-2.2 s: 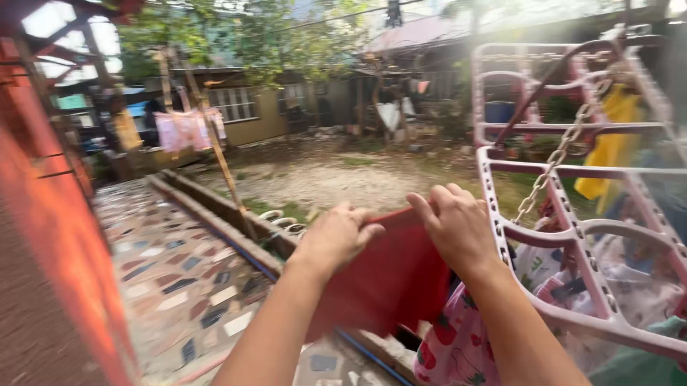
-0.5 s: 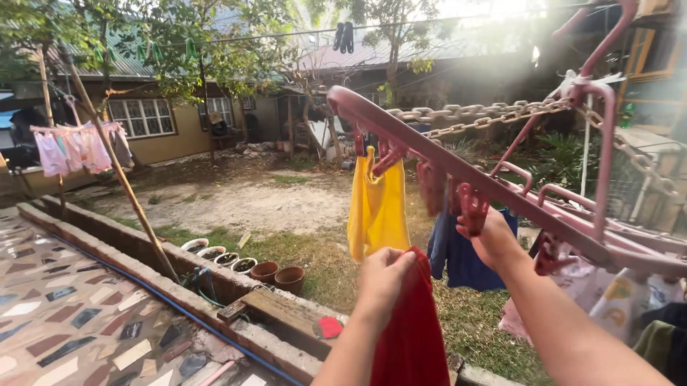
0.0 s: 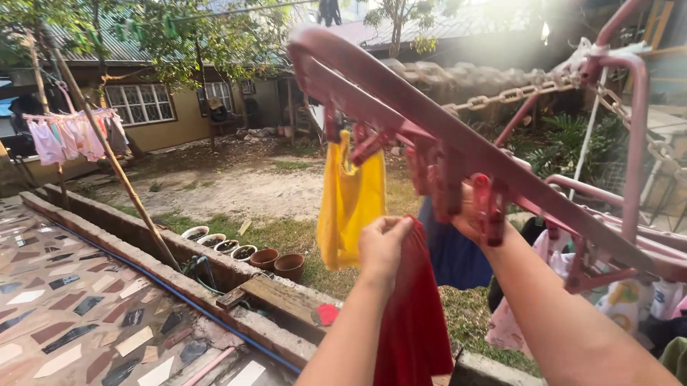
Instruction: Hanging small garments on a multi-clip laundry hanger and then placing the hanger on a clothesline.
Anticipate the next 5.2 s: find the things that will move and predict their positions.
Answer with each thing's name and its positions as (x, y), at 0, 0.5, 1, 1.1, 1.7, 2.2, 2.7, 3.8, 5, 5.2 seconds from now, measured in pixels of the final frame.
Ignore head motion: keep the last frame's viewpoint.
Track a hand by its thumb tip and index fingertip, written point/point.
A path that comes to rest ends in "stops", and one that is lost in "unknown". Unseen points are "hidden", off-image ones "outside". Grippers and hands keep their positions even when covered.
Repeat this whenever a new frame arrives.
pink multi-clip laundry hanger: (526, 188) (514, 204) (535, 207) (533, 207) (520, 193) (507, 209) (498, 206) (512, 203) (520, 209) (524, 209)
red printed shirt: (416, 311) (409, 295) (421, 311) (429, 306) (404, 286) (412, 297) (402, 281) (395, 287) (402, 289) (398, 295)
left hand: (411, 223)/(407, 224) (402, 191)/(397, 188) (429, 268)/(420, 264) (435, 296)/(426, 286) (395, 251)/(382, 242) (409, 217)/(400, 210) (408, 218)/(403, 209) (424, 209)/(422, 206) (428, 212)/(428, 217) (432, 212)/(427, 219)
right hand: (454, 174)/(447, 174) (423, 170)/(424, 160) (477, 205)/(464, 196) (503, 215)/(498, 212) (464, 192)/(459, 172) (430, 184)/(432, 172) (431, 188)/(435, 182) (423, 179)/(422, 181) (428, 175)/(426, 187) (430, 183)/(429, 196)

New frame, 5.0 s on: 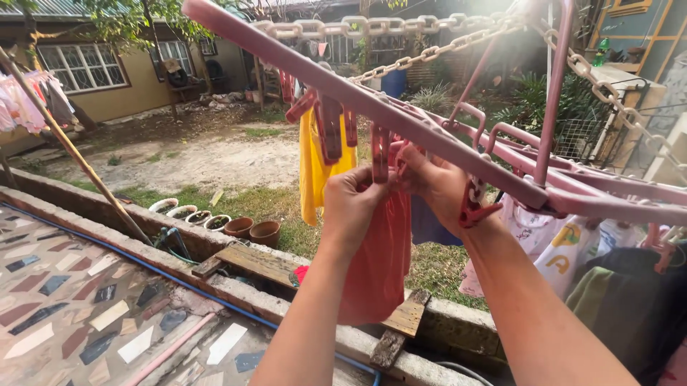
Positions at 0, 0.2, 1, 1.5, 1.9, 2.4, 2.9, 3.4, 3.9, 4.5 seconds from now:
pink multi-clip laundry hanger: (494, 161) (498, 162) (515, 173) (513, 175) (524, 175) (531, 180) (532, 174) (528, 167) (520, 162) (507, 159)
red printed shirt: (378, 252) (374, 258) (386, 262) (394, 259) (389, 268) (397, 269) (399, 265) (395, 264) (381, 262) (373, 252)
left hand: (401, 172)/(401, 178) (405, 173)/(401, 180) (398, 201)/(392, 190) (394, 192)/(395, 180) (396, 190)/(399, 178) (408, 182)/(404, 182) (391, 173)/(397, 172) (435, 148)/(431, 156) (418, 153)/(419, 158) (414, 145)/(408, 165)
right hand: (400, 133)/(398, 147) (402, 143)/(402, 156) (403, 162)/(422, 116) (404, 161)/(415, 126) (401, 152)/(403, 159) (400, 151)/(407, 161) (398, 149)/(400, 161) (384, 154)/(393, 151) (389, 192)/(390, 187) (376, 189)/(377, 184)

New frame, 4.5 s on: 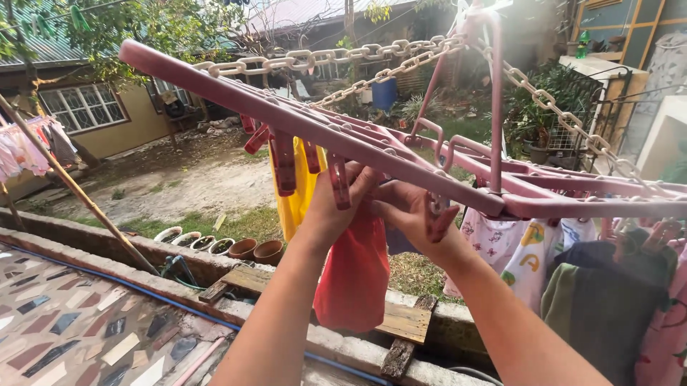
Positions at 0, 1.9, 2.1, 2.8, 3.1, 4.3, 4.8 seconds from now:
pink multi-clip laundry hanger: (456, 174) (461, 182) (466, 172) (469, 145) stops
red printed shirt: (354, 268) (382, 281) (376, 273) (387, 232) (415, 193) stops
left hand: (384, 161)/(383, 179) (390, 169)/(387, 188) (399, 181)/(390, 183) (383, 210)/(377, 206) (368, 210)/(359, 184) outside outside
right hand: (354, 205)/(356, 200) (390, 172)/(396, 156) (399, 192)/(389, 177) (403, 194)/(407, 173) (404, 198)/(410, 171) outside outside

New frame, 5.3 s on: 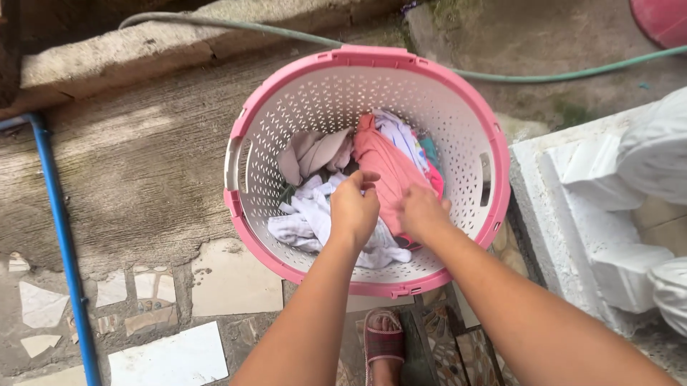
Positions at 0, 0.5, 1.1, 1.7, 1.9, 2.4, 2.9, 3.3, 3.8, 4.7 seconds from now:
left hand: (368, 191)/(378, 179) (267, 48)/(319, 92) unknown
right hand: (396, 215)/(397, 205) (448, 38)/(432, 30) unknown

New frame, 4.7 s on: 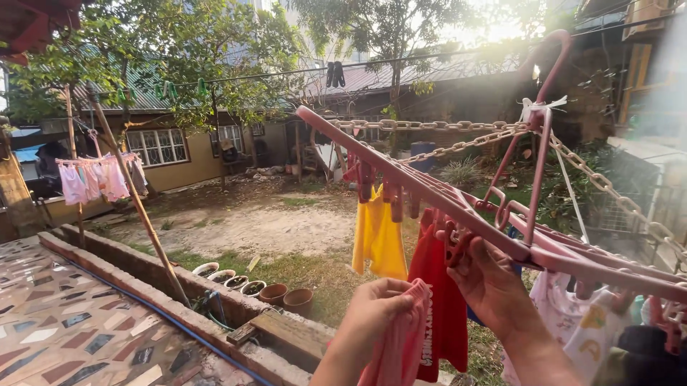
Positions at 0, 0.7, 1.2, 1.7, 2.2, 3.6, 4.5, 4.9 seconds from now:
pink multi-clip laundry hanger: (505, 225) (503, 224) (491, 233) (513, 226) (512, 230) (508, 234) (478, 236) (478, 236)
salmon pink pants: (399, 343) (417, 326) (399, 325) (477, 328) (400, 346) (416, 347) (427, 309) (405, 344)
left hand: (415, 298)/(413, 291) (433, 268)/(435, 266) (450, 264)/(445, 264) (456, 353)/(463, 347) (396, 277)/(395, 276) (417, 243)/(414, 242) (443, 347)/(445, 333) outside
right hand: (475, 243)/(460, 237) (481, 249)/(466, 238) (480, 266)/(470, 256) (420, 288)/(418, 268) (420, 193)/(420, 189) (442, 232)/(447, 227) (461, 318)/(443, 299) (537, 384)/(514, 355)

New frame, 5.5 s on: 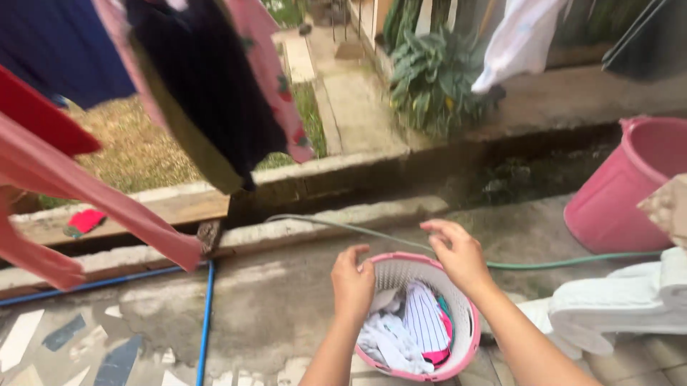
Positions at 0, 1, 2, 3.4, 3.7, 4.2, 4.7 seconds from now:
white shorts with blue stripes: (424, 317) (424, 317) (358, 302) (451, 134) (470, 96) hidden outside
white garment with colorful print: hidden (391, 338) (392, 311) (417, 296) hidden hidden hidden
left hand: (367, 262)/(369, 247) (363, 363)/(372, 359) (370, 330)/(370, 331) (391, 142)/(421, 112) (266, 80)/(295, 34) unknown
right hand: (432, 238)/(422, 224) outside/(387, 380) (408, 303)/(399, 308) (433, 137)/(420, 95) (434, 11)/outside outside outside

